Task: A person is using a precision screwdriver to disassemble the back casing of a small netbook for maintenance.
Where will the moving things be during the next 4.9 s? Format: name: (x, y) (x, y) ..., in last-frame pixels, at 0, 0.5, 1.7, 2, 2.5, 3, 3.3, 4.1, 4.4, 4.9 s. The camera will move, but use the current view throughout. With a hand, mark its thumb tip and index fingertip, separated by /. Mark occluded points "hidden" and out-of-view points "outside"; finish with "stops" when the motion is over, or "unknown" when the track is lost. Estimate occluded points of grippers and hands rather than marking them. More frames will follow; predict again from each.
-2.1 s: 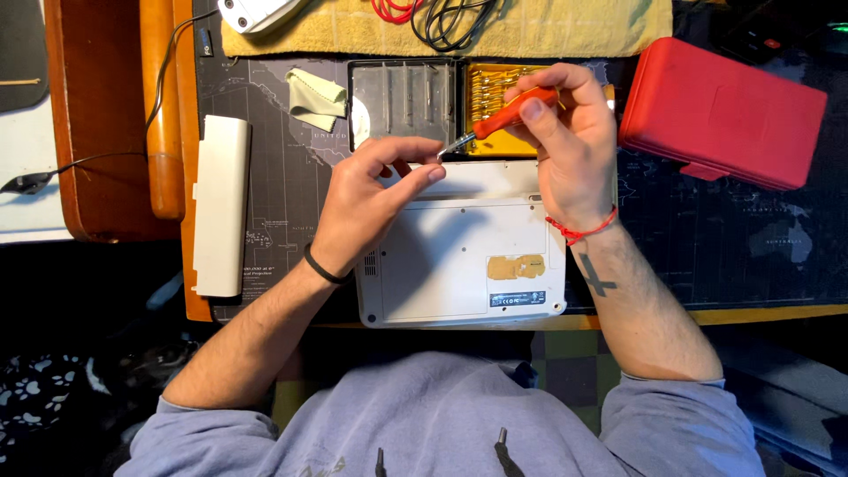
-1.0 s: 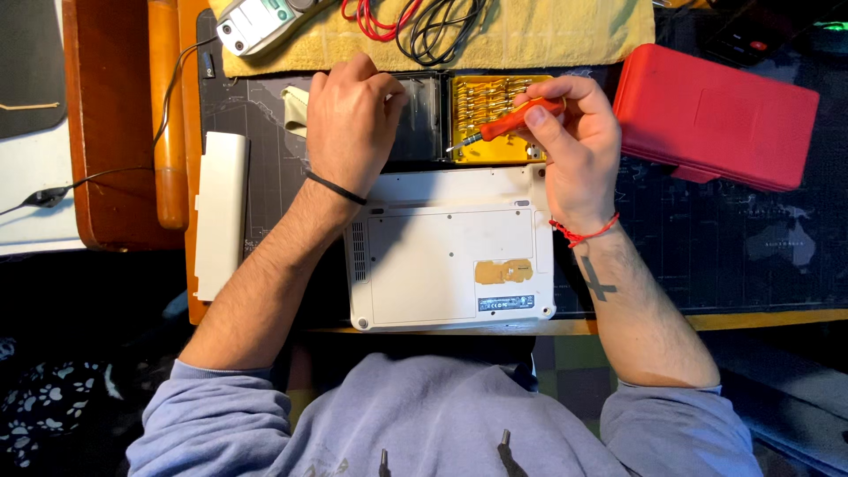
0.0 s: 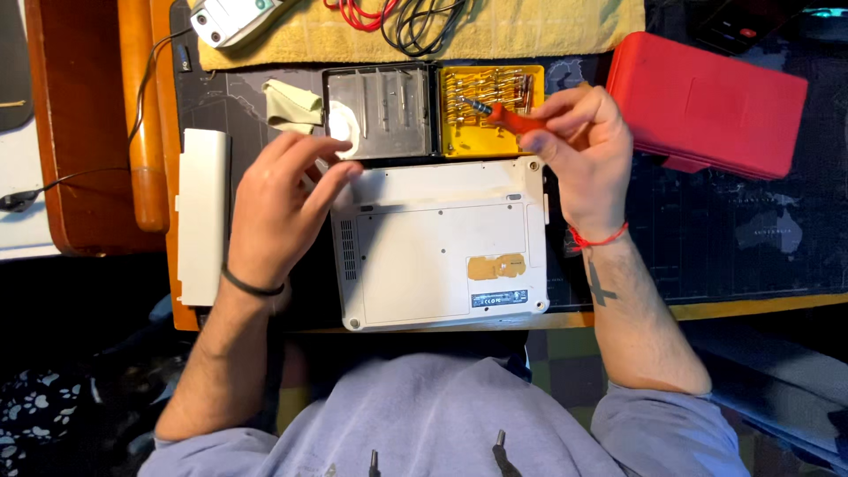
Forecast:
red and yellow precision screwdriver: (511, 121) (530, 162) (564, 210) (556, 217) (556, 218) (567, 219) (552, 229) (459, 205) (381, 222) (359, 229)
left hand: (357, 166)/(348, 155) (326, 169)/(327, 154) (315, 228)/(315, 186) (325, 230)/(323, 192) (325, 227)/(327, 187) (317, 219)/(309, 179) (366, 242)/(320, 181) (341, 245)/(324, 188) (313, 235)/(313, 210) (325, 239)/(319, 209)
right hand: (524, 135)/(560, 130) (529, 170)/(524, 136) (566, 222)/(568, 194) (555, 228)/(557, 202) (557, 227)/(554, 203) (568, 223)/(568, 200) (540, 236)/(563, 207) (448, 224)/(465, 161) (381, 242)/(391, 189) (366, 245)/(360, 203)

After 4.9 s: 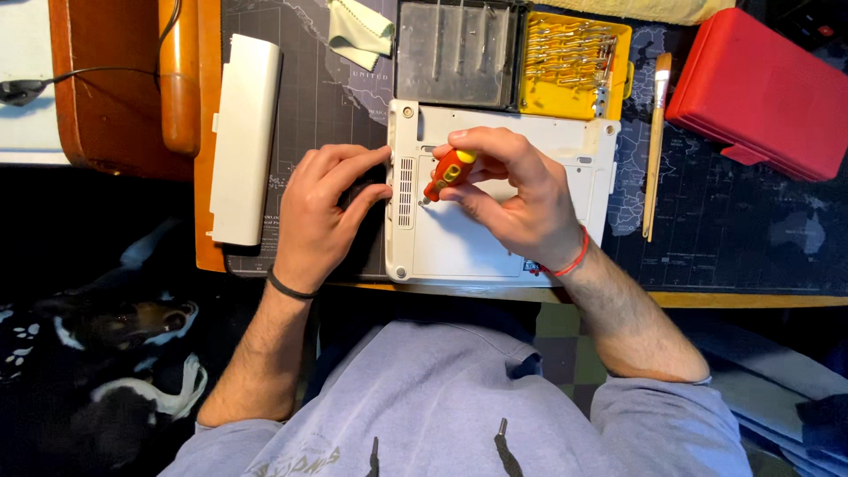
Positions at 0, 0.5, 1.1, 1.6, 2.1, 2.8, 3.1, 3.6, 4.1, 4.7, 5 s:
red and yellow precision screwdriver: (447, 175) (445, 176) (435, 197) (428, 198) (438, 182) (430, 199) (436, 185) (436, 194) (433, 194) (451, 177) (444, 179)
right hand: (446, 195)/(458, 145) (446, 192)/(453, 147) (420, 222)/(427, 173) (442, 195)/(419, 198) (435, 211)/(415, 200) (442, 192)/(416, 187) (443, 190)/(424, 183) (443, 191)/(433, 184) (450, 190)/(431, 182) (448, 186)/(450, 157) (442, 190)/(440, 160)

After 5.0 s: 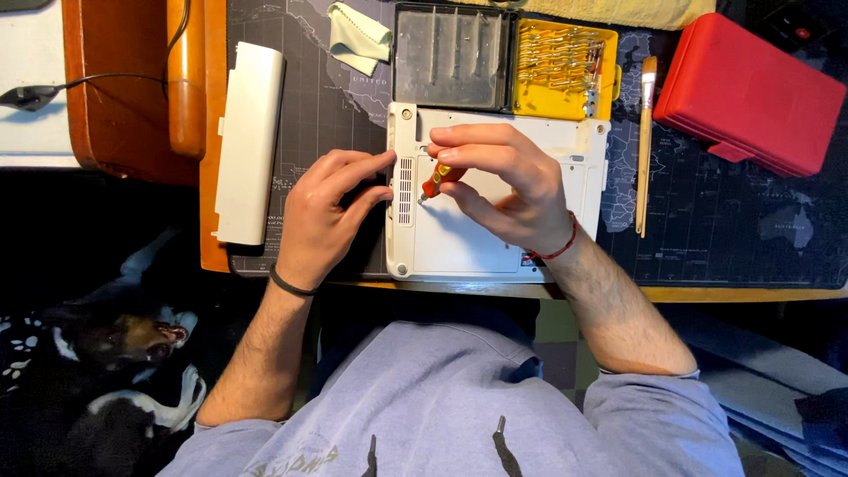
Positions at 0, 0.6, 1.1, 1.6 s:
red and yellow precision screwdriver: (443, 174) (466, 146) (526, 103) (536, 99)
tiny screw: (419, 201) (427, 183) (454, 152) (463, 144)
left hand: (390, 185)/(392, 153) (390, 182)/(391, 152) (463, 171)/(454, 141) (461, 154)/(456, 150)
right hand: (441, 184)/(439, 155) (470, 151)/(481, 112) (538, 98)/(569, 61) (549, 98)/(579, 61)

